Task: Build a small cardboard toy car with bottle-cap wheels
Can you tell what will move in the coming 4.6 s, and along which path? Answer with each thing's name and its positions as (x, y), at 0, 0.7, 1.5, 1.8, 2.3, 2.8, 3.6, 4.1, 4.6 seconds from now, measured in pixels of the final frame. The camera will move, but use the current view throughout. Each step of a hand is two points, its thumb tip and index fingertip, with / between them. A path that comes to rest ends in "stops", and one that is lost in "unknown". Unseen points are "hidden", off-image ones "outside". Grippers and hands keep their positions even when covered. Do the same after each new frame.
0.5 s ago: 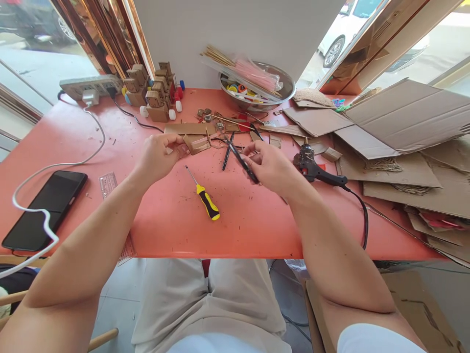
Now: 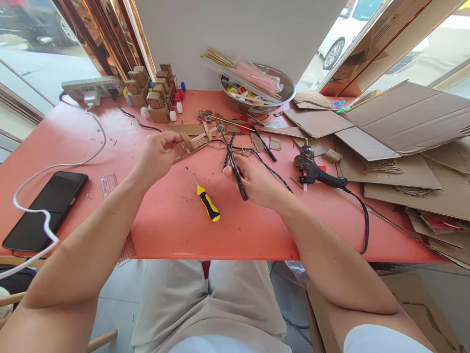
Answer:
small folded cardboard car body: (197, 141) (201, 146) (217, 158) (217, 157) (193, 147) (196, 153) (196, 145) (198, 140) (199, 143)
black-handled scissors: (236, 172) (229, 171) (257, 138) (250, 143) (227, 166) (224, 167) (230, 169) stops
black hot glue gun: (312, 170) (312, 170) (312, 170) (312, 170) (312, 170) (312, 170) (312, 170) (309, 166) (300, 162)
left hand: (186, 145)/(188, 150) (192, 151)/(188, 159) (211, 160)/(206, 151) (222, 164)/(209, 154) (201, 156)/(195, 147) (201, 159)/(196, 150) (196, 155)/(192, 144) stops
right hand: (210, 169)/(226, 174) (209, 176)/(222, 188) (210, 162)/(238, 158) (207, 160)/(233, 162) (223, 175)/(233, 166) (225, 176)/(233, 173) (259, 162)/(251, 158) (325, 181)/(315, 169) unknown

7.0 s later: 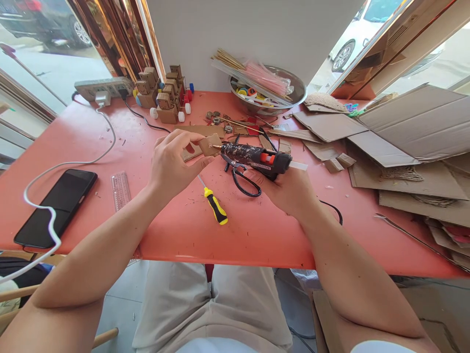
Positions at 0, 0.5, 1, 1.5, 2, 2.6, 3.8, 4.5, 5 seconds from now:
small folded cardboard car body: (209, 146) (209, 146) (202, 131) (206, 133) (207, 133) (205, 132) (204, 131) (217, 148) (220, 159)
black hot glue gun: (258, 159) (258, 160) (288, 139) (279, 146) (278, 147) (277, 146) (267, 158) (299, 165) (304, 173)
left hand: (210, 157)/(204, 144) (213, 157)/(206, 141) (192, 125)/(194, 135) (195, 128)/(196, 139) (196, 128)/(197, 139) (194, 127)/(198, 137) (192, 124)/(198, 133) (217, 160)/(202, 144) (213, 169)/(206, 156)
right hand: (237, 170)/(237, 168) (235, 170)/(242, 173) (273, 154)/(259, 167) (245, 158)/(252, 172) (246, 159)/(253, 171) (245, 160)/(253, 174) (240, 167)/(249, 173) (297, 177)/(301, 166) (316, 184)/(299, 170)

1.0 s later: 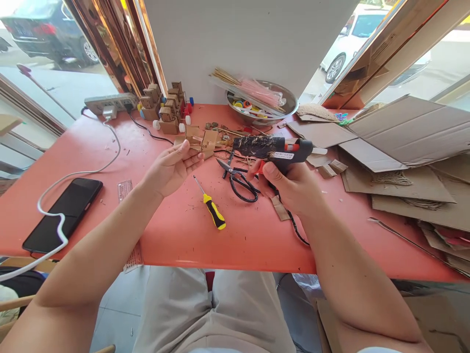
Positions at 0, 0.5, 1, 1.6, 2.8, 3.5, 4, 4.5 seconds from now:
small folded cardboard car body: (201, 141) (205, 143) (205, 143) (204, 142) (203, 141) (215, 157) (218, 166) (215, 176)
black hot glue gun: (275, 150) (268, 155) (268, 156) (267, 156) (260, 166) (293, 172) (299, 179) (302, 181)
left hand: (192, 135)/(193, 145) (195, 138)/(196, 149) (196, 138)/(196, 148) (193, 138)/(197, 147) (192, 135)/(197, 143) (215, 168)/(201, 153) (211, 176)/(205, 164) (208, 186)/(204, 179)
right hand: (262, 163)/(254, 174) (239, 166)/(247, 178) (240, 167)/(248, 178) (240, 168)/(249, 181) (236, 175)/(245, 180) (292, 182)/(295, 172) (311, 189)/(294, 176) (244, 181)/(236, 170)

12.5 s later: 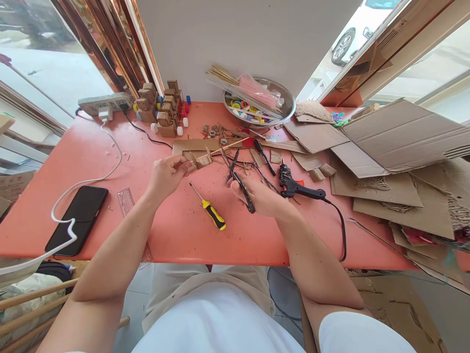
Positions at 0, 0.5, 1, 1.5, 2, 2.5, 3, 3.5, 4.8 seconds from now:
small folded cardboard car body: (202, 159) (211, 167) (210, 168) (212, 169) (217, 176) (218, 177) (213, 173) (212, 175) (208, 177)
black-handled scissors: (237, 180) (238, 176) (236, 176) (235, 176) (241, 186) (239, 187) (253, 188) (250, 191) (273, 192)
thin wooden skewer: (236, 143) (242, 152) (241, 154) (240, 155) (245, 164) (245, 160) (245, 156) stops
left hand: (189, 164)/(187, 171) (195, 171)/(192, 179) (196, 171)/(192, 181) (198, 172)/(194, 180) (203, 179)/(199, 187) (203, 179)/(200, 187) (197, 173)/(199, 178) (197, 176)/(200, 172) (199, 183)/(202, 172)
right hand: (217, 182)/(234, 191) (219, 173)/(234, 190) (213, 174)/(235, 191) (208, 178)/(233, 187) (216, 183)/(241, 194) (227, 189)/(236, 195) (252, 191)/(255, 199) (262, 193)/(257, 195) (226, 177)/(217, 179)

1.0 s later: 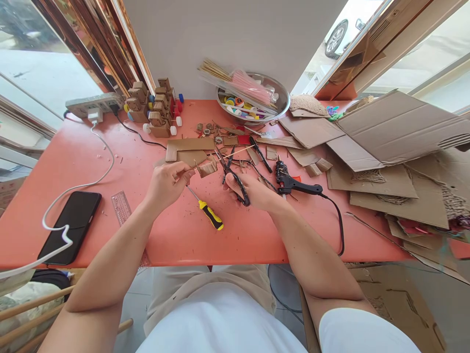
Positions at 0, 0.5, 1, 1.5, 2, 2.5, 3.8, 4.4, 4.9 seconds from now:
small folded cardboard car body: (206, 168) (207, 168) (213, 176) (213, 176) (209, 172) (208, 175) (204, 177) stops
black-handled scissors: (231, 176) (230, 176) (237, 185) (236, 186) (250, 187) (247, 190) (269, 190) stops
thin wooden skewer: (236, 152) (236, 153) (241, 162) (241, 158) (241, 154) stops
black pen: (229, 162) (229, 162) (229, 162) (229, 162) (229, 162) (229, 162) (222, 158) (224, 153) (224, 153)
left hand: (191, 172)/(188, 182) (193, 173)/(190, 181) (198, 179)/(196, 188) (199, 179)/(196, 188) (192, 173)/(195, 179) (193, 176)/(196, 172) (196, 183)/(198, 172) stops
right hand: (208, 174)/(232, 190) (203, 179)/(229, 186) (212, 183)/(238, 193) (224, 188)/(232, 195) (249, 189)/(252, 197) (259, 191)/(254, 192) (222, 177)/(214, 179) (228, 178)/(219, 175) (224, 177)/(216, 178)

